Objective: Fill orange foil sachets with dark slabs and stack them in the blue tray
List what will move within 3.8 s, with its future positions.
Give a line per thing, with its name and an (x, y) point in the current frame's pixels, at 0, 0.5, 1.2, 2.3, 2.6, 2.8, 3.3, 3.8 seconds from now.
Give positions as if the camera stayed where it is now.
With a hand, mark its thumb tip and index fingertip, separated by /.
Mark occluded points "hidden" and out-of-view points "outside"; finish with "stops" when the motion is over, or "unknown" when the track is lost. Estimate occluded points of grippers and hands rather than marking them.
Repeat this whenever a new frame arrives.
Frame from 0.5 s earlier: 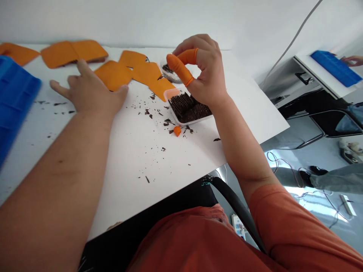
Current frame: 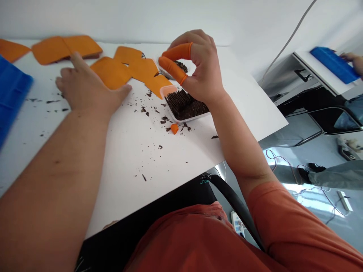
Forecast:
orange foil sachet: (111, 73) (117, 74) (128, 73) (141, 67) (146, 65) (156, 56) (150, 35) (141, 36)
orange foil sachet: hidden hidden hidden hidden (129, 83) (136, 81) (141, 95) (141, 95)
left hand: (129, 90)/(81, 58) (125, 92)/(91, 61) (142, 95)/(109, 66) unknown
right hand: (160, 58)/(163, 68) (159, 55)/(159, 67) (158, 57)/(157, 67) (153, 66)/(151, 54) (156, 67)/(159, 75) (151, 57)/(172, 74) (169, 48)/(165, 58) (162, 53)/(152, 62)

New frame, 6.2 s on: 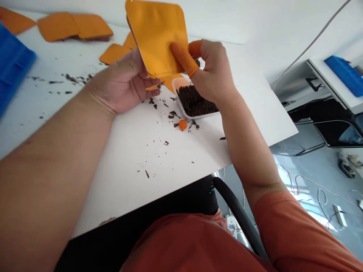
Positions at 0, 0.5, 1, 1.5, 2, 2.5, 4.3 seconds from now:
orange foil sachet: (158, 38) (161, 42) (159, 39) (159, 38) (158, 44) (162, 47) (162, 64)
left hand: (162, 60)/(155, 66) (147, 46)/(148, 59) (151, 51)/(151, 60) (153, 51)/(152, 58) (152, 56)/(152, 53) (153, 55)/(146, 56) (170, 77)/(159, 74)

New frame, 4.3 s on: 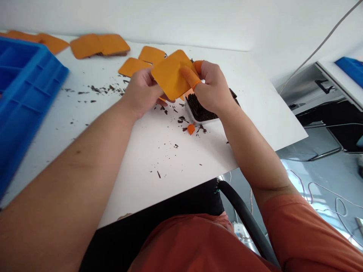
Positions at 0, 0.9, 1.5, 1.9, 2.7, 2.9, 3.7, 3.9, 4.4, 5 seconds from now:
orange foil sachet: (174, 74) (158, 75) (140, 61) (162, 70) (177, 73) (174, 72) (172, 78) (170, 79) (175, 88) (170, 87)
left hand: (180, 86)/(169, 82) (163, 78)/(149, 76) (142, 67)/(135, 53) (164, 80)/(159, 39) (179, 99)/(180, 51) (185, 103)/(167, 36) (179, 85)/(177, 62) (180, 86)/(173, 64) (182, 91)/(180, 79) (183, 91)/(169, 82)
right hand: (179, 70)/(195, 83) (170, 95)/(166, 64) (173, 102)/(165, 89) (163, 83)/(165, 75) (193, 86)/(195, 86) (194, 86)/(193, 83) (193, 87)/(195, 84) (190, 84)/(192, 86) (188, 92)/(186, 83) (181, 84)/(189, 90)

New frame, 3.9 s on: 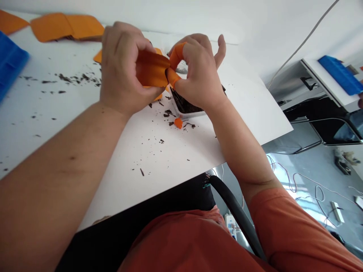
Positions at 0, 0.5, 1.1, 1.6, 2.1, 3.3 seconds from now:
orange foil sachet: (151, 69) (158, 79) (153, 78) (150, 76) (149, 75) (160, 79)
left hand: (164, 78)/(154, 52) (167, 84)/(163, 69) (168, 84)/(151, 73) (173, 81)/(142, 74) (167, 85)/(138, 79) (171, 85)/(164, 77)
right hand: (174, 76)/(176, 77) (173, 85)/(169, 74) (163, 74)/(172, 81) (164, 81)/(171, 86) (167, 84)/(163, 85) (176, 79)/(161, 55)

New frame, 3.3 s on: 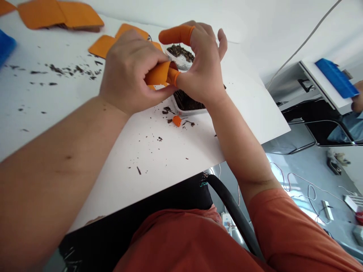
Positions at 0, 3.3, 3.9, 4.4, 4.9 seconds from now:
orange foil sachet: (159, 73) (148, 76) stops
dark square slab: hidden (166, 63) (166, 59) (173, 59) (169, 62)
left hand: (171, 80)/(163, 72) (161, 84)/(151, 84) (158, 84)/(146, 82) stops
right hand: (176, 74)/(161, 48) (174, 59)/(162, 43) (179, 51)/(164, 42) (185, 56)/(168, 39) (183, 58)/(168, 40)

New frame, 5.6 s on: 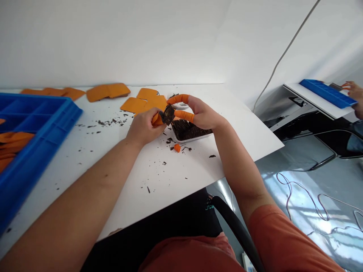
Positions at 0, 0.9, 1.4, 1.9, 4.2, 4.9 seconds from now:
dark square slab: (168, 114) (166, 112) (168, 112) (167, 112) (165, 109) (163, 107)
right hand: (174, 114)/(167, 105) (173, 111)/(166, 103) (175, 109)/(168, 102) (174, 112)/(167, 103) (169, 109)/(173, 109) (165, 107)/(172, 107)

